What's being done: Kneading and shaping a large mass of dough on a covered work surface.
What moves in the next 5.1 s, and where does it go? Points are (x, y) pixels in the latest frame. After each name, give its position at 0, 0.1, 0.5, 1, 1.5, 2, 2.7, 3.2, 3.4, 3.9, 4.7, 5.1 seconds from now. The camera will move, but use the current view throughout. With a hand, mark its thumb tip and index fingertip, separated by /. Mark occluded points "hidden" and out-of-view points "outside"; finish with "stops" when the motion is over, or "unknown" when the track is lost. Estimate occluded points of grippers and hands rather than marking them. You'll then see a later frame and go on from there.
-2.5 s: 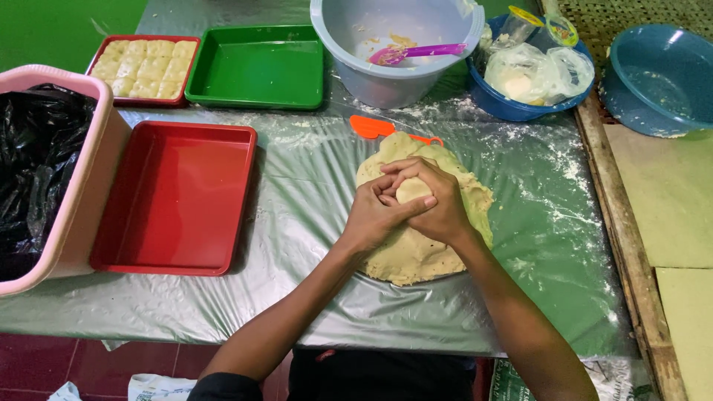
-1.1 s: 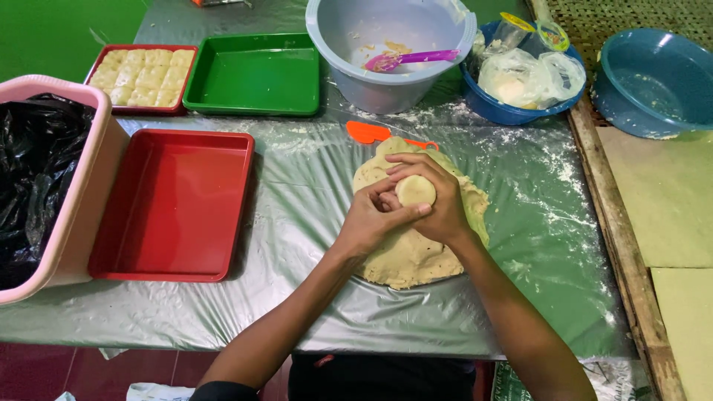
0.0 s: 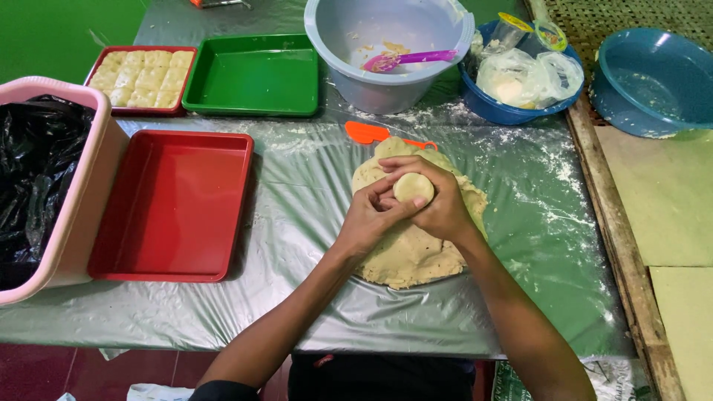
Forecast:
small round dough piece: (413, 189) (415, 190) (421, 187) (425, 179) (408, 177) (414, 178) (411, 181) (411, 171) (407, 174) (407, 188) (411, 188) (417, 195)
left hand: (416, 204)/(413, 186) (411, 196)/(413, 189) (407, 187)/(419, 187) (383, 171)/(404, 173) (389, 175)/(402, 171) (398, 183)/(408, 183) (389, 178)/(395, 188) (382, 169)/(398, 161) (392, 180)/(403, 164) (395, 179)/(412, 176) (406, 192)/(406, 189) (414, 202)/(411, 193)
right hand: (381, 201)/(387, 178) (380, 200)/(389, 183) (387, 204)/(401, 184) (393, 190)/(400, 167) (403, 193)/(403, 149) (404, 199)/(408, 158) (403, 206)/(403, 168) (401, 194)/(408, 157) (396, 191)/(407, 146) (386, 203)/(387, 170) (393, 187)/(396, 176) (386, 191)/(392, 182)

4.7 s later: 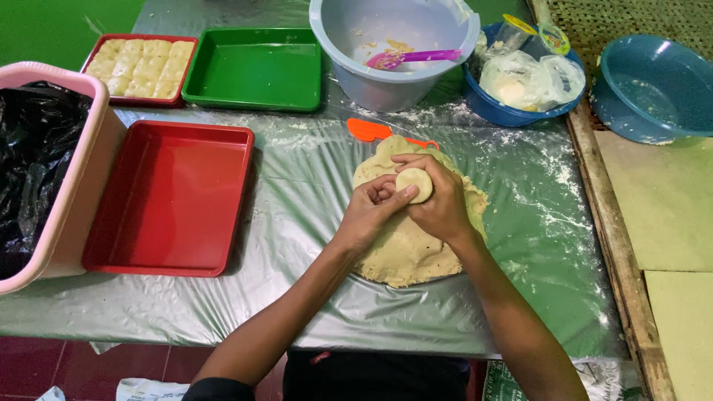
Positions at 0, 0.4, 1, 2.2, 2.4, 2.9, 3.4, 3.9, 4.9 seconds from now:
small round dough piece: (413, 185) (419, 192) (417, 197) (408, 204) (414, 198) (413, 200) (409, 193) (408, 172) (407, 175)
left hand: (408, 189)/(408, 185) (415, 199)/(413, 190) (415, 194)/(413, 189) (420, 206)/(406, 181) (417, 204)/(403, 180) (410, 206)/(404, 191) (415, 197)/(402, 178) (383, 172)/(386, 163) (388, 184)/(397, 161)
right hand: (395, 184)/(399, 172) (388, 188)/(395, 178) (380, 196)/(390, 183) (378, 207)/(382, 196) (379, 200)/(390, 189) (379, 203)/(386, 192) (385, 206)/(385, 176) (395, 190)/(402, 155) (397, 185)/(397, 159)

